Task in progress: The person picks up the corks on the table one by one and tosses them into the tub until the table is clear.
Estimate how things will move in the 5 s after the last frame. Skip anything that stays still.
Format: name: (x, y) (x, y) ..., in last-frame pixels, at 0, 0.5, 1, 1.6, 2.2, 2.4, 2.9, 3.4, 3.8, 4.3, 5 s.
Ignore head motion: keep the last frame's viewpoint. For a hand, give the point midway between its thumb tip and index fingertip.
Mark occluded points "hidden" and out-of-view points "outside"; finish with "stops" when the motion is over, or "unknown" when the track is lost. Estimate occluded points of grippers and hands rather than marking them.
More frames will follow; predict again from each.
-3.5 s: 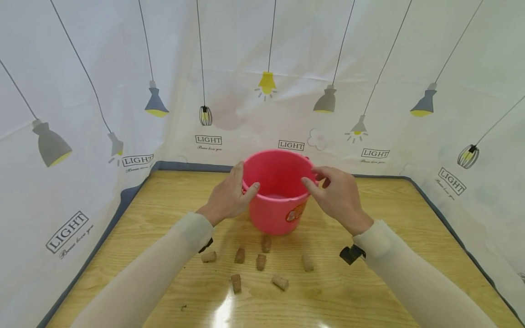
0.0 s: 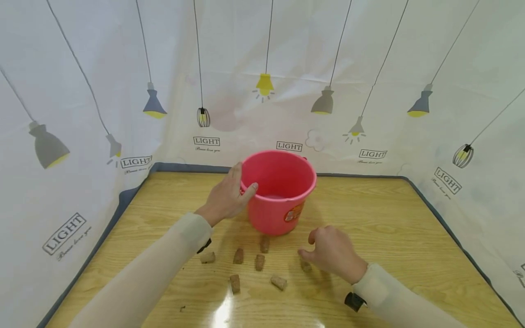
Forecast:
light tan cork: (305, 265) (305, 265) (305, 265) (307, 261) (308, 256) (308, 249) (310, 238) (311, 225) (311, 214) (311, 200) (307, 182)
right hand: (303, 247) (306, 253) (307, 256) (308, 256) (309, 252) (306, 247) (305, 235) (306, 223) (307, 212) (308, 200) (304, 183)

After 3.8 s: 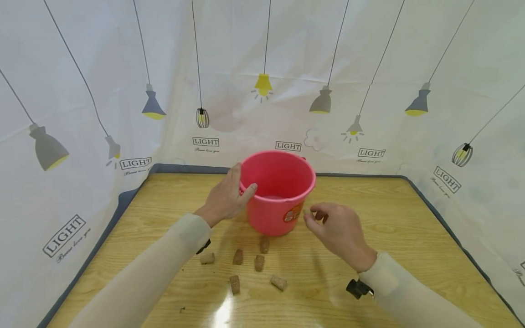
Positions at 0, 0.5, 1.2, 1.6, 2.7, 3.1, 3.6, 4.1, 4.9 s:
light tan cork: (310, 214) (309, 200) (305, 182) (300, 176) (293, 178) hidden hidden hidden hidden
right hand: (306, 212) (307, 201) (303, 184) (299, 178) (292, 179) (294, 178) (295, 177) (298, 185) (298, 203)

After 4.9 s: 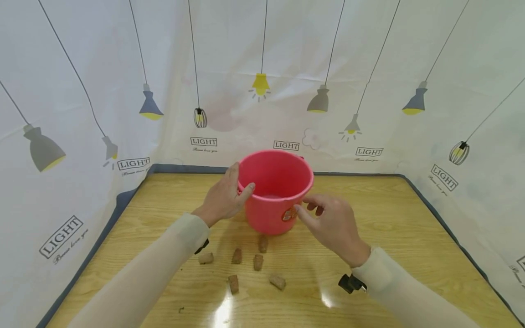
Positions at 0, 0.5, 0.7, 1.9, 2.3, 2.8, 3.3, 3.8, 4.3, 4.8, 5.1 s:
light tan cork: (278, 282) (278, 282) (278, 282) (278, 282) (278, 282) (278, 282) (275, 280) (275, 280) (275, 273) (277, 257) (278, 243)
right hand: (296, 202) (294, 213) (292, 216) (283, 245) (280, 256) (278, 265) (280, 274) (281, 277) (281, 270) (280, 255) (280, 245)

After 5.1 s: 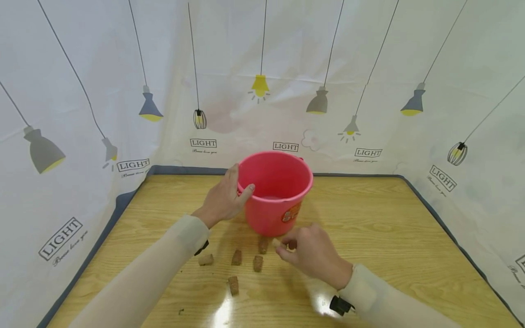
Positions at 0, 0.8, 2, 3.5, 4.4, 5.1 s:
light tan cork: (278, 244) (283, 217) (284, 185) hidden hidden hidden
right hand: (279, 246) (282, 219) (283, 186) (294, 167) (302, 163) (304, 164)

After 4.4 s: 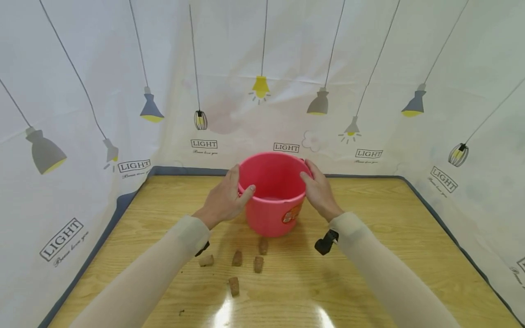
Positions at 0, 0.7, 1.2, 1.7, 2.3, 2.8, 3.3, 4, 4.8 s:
light tan cork: (207, 261) (207, 261) (207, 261) (207, 261) (207, 261) (207, 261) (208, 259) (211, 258) (222, 233)
left hand: (248, 175) (249, 174) (247, 176) (238, 184) (229, 207) (220, 237) (213, 253) (213, 255) (228, 232)

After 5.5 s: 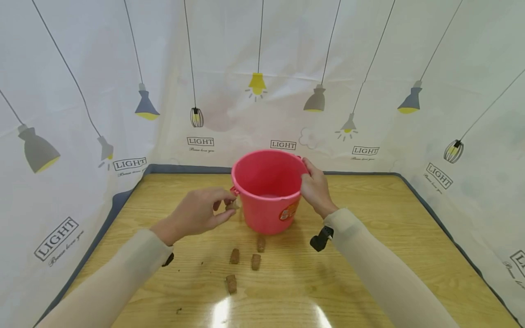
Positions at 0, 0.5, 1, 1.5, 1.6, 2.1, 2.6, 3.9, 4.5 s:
light tan cork: (233, 207) (245, 188) (253, 180) (259, 179) (259, 179) hidden hidden hidden hidden
left hand: (237, 207) (248, 191) (256, 183) (262, 183) (262, 184) (260, 178) (249, 175) (239, 198) (239, 217)

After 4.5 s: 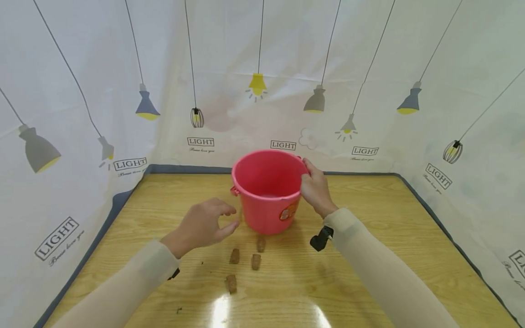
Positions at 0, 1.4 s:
left hand: (239, 217) (239, 253)

